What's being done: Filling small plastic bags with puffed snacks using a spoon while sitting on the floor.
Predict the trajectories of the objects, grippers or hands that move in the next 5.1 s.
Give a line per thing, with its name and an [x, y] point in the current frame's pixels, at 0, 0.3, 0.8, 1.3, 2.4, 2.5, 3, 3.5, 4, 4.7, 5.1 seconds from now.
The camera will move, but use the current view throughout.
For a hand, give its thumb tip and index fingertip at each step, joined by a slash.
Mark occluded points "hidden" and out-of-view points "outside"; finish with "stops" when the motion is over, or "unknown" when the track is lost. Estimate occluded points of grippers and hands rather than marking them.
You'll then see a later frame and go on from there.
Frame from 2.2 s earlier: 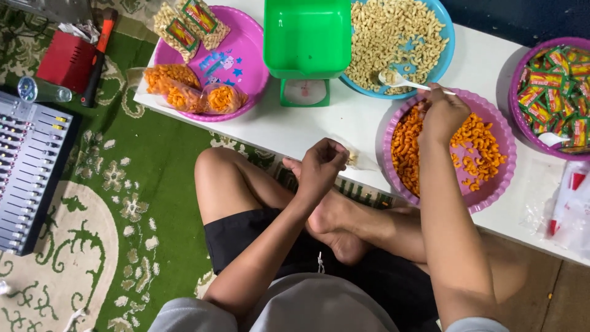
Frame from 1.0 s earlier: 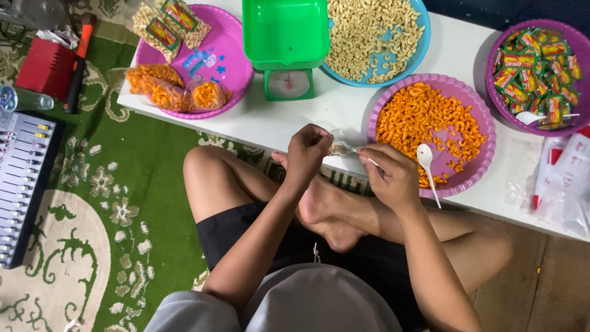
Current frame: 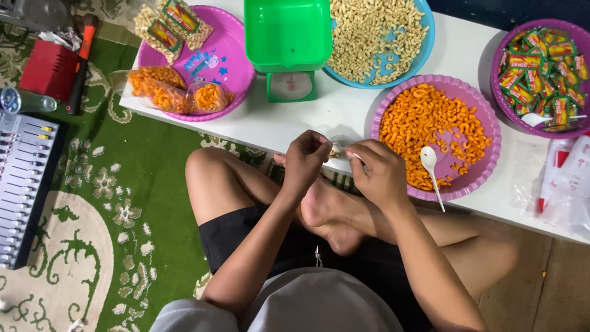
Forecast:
white plastic spoon: [348, 152] [345, 151] [343, 152] [401, 96] [392, 77] [398, 82] [372, 145] [347, 160] [349, 155] [339, 153] [336, 152]
left hand: [329, 146]/[329, 146] [329, 146]/[329, 145] [328, 146]/[328, 145] [327, 147]/[326, 145] [325, 149]/[325, 149] [326, 148]/[325, 148] [324, 145]/[325, 145] [322, 146]/[322, 145] [322, 146]/[323, 145] [322, 149]/[322, 149] [320, 154]/[321, 152]
right hand: [351, 152]/[345, 151] [349, 151]/[342, 150] [350, 154]/[340, 152] [430, 98]/[419, 96] [418, 82]/[415, 78] [424, 86]/[422, 83] [402, 148]/[397, 145] [356, 164]/[349, 162] [362, 160]/[354, 156] [347, 156]/[341, 153] [343, 156]/[340, 155]

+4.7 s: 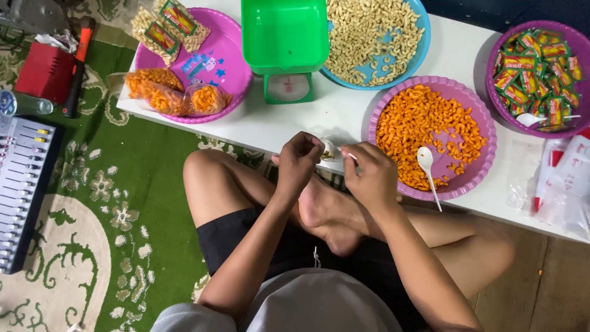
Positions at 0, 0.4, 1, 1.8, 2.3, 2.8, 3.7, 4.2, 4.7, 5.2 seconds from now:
white plastic spoon: [338, 150] [336, 149] [337, 149] [345, 149] [351, 151] [403, 82] [393, 85] [373, 144] [354, 162] [392, 122]
right hand: [346, 153]/[341, 150] [343, 154]/[339, 152] [344, 154]/[340, 152] [352, 152]/[349, 151] [370, 150]/[361, 149] [431, 87]/[423, 85] [424, 88]/[417, 84] [404, 145]/[397, 142] [361, 166]/[353, 164] [413, 129]/[412, 125]

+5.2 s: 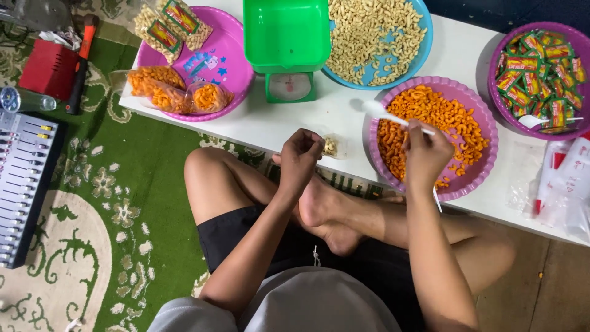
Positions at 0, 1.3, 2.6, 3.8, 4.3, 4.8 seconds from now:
white plastic spoon: [392, 118] [399, 86] stops
small clear bag of pale puffed snacks with a sachet: [330, 146] [352, 201] [376, 223] [368, 224] [369, 224] [376, 221]
left hand: [322, 143]/[322, 143] [353, 169]/[347, 164] [373, 215]/[373, 208] [378, 223]/[369, 215] [382, 229]/[373, 215] [372, 217]/[373, 213]
right hand: [412, 126]/[411, 121] [365, 192]/[364, 194] [393, 214]/[393, 209] [385, 222]/[385, 214] [387, 218]/[390, 216] [399, 212]/[402, 208]

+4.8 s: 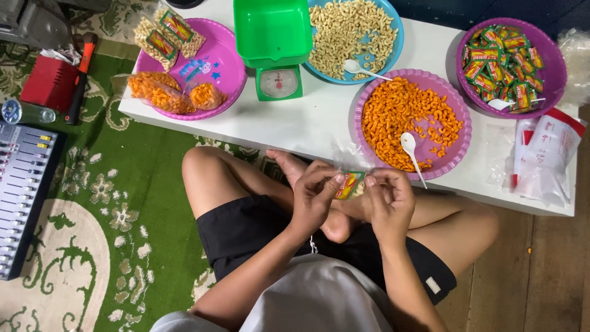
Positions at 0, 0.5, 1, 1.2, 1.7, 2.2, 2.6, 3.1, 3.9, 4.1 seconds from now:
small clear bag of pale puffed snacks with a sachet: [350, 184] [354, 171] [359, 190] [350, 184] stops
left hand: [345, 179]/[346, 176] [357, 186]/[363, 187] [357, 188]/[353, 177] [351, 179]/[348, 174] [339, 174]/[347, 181] [351, 182]/[353, 177] [349, 187]/[349, 175] [348, 188]/[351, 173] [337, 169]/[344, 178] [339, 172]/[344, 184]
right hand: [370, 177]/[372, 173] [356, 180]/[368, 164] [395, 162]/[378, 165] [355, 182]/[358, 180] [352, 182]/[354, 184] [348, 181]/[351, 176] [345, 186]/[355, 170] [353, 185]/[360, 170] [375, 169]/[381, 150] [366, 164]/[366, 147]

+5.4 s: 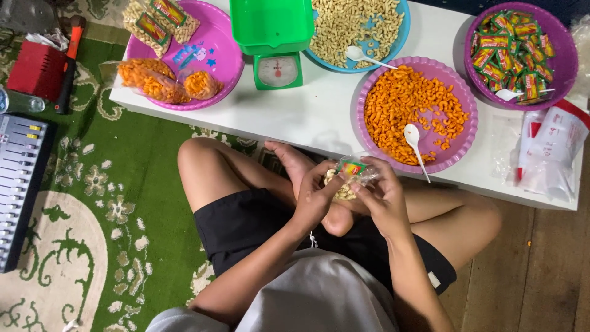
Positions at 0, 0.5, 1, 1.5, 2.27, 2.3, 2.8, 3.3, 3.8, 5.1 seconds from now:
white plastic spoon: [366, 58] [366, 58] [366, 58] [366, 58] [366, 58] [366, 58] [359, 59] [351, 55] [350, 52] [351, 131]
small clear bag of pale puffed snacks with a sachet: [348, 178] [343, 179] [333, 152] [339, 135] [334, 136] [335, 135] [331, 133] stops
left hand: [348, 177]/[347, 172] [332, 171]/[336, 168] [312, 134]/[330, 139] [343, 120]/[327, 118] [323, 136]/[318, 128] [323, 136]/[318, 128] [319, 134]/[316, 125] [318, 133]/[315, 125] [318, 129]/[316, 127] [317, 124]/[317, 126]
right hand: [349, 187]/[361, 159] [368, 181]/[392, 147] [354, 148]/[354, 147] [344, 141]/[347, 142] [378, 93]/[382, 82] [380, 89]/[384, 78] [379, 67]/[376, 64] [362, 65]/[358, 60] [364, 59]/[361, 56] [368, 145]/[358, 135]

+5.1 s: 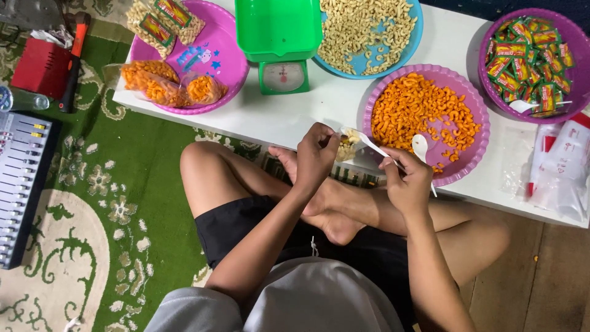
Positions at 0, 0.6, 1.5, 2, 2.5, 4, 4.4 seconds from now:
white plastic spoon: [372, 145] [384, 134] [372, 71] [371, 69] [379, 69] [393, 69] [362, 68]
right hand: [388, 160]/[378, 149] [401, 153]/[394, 141] [386, 74]/[375, 70] [387, 76]/[380, 70] [397, 78]/[391, 73] [410, 76]/[401, 67] [375, 75]/[367, 71]

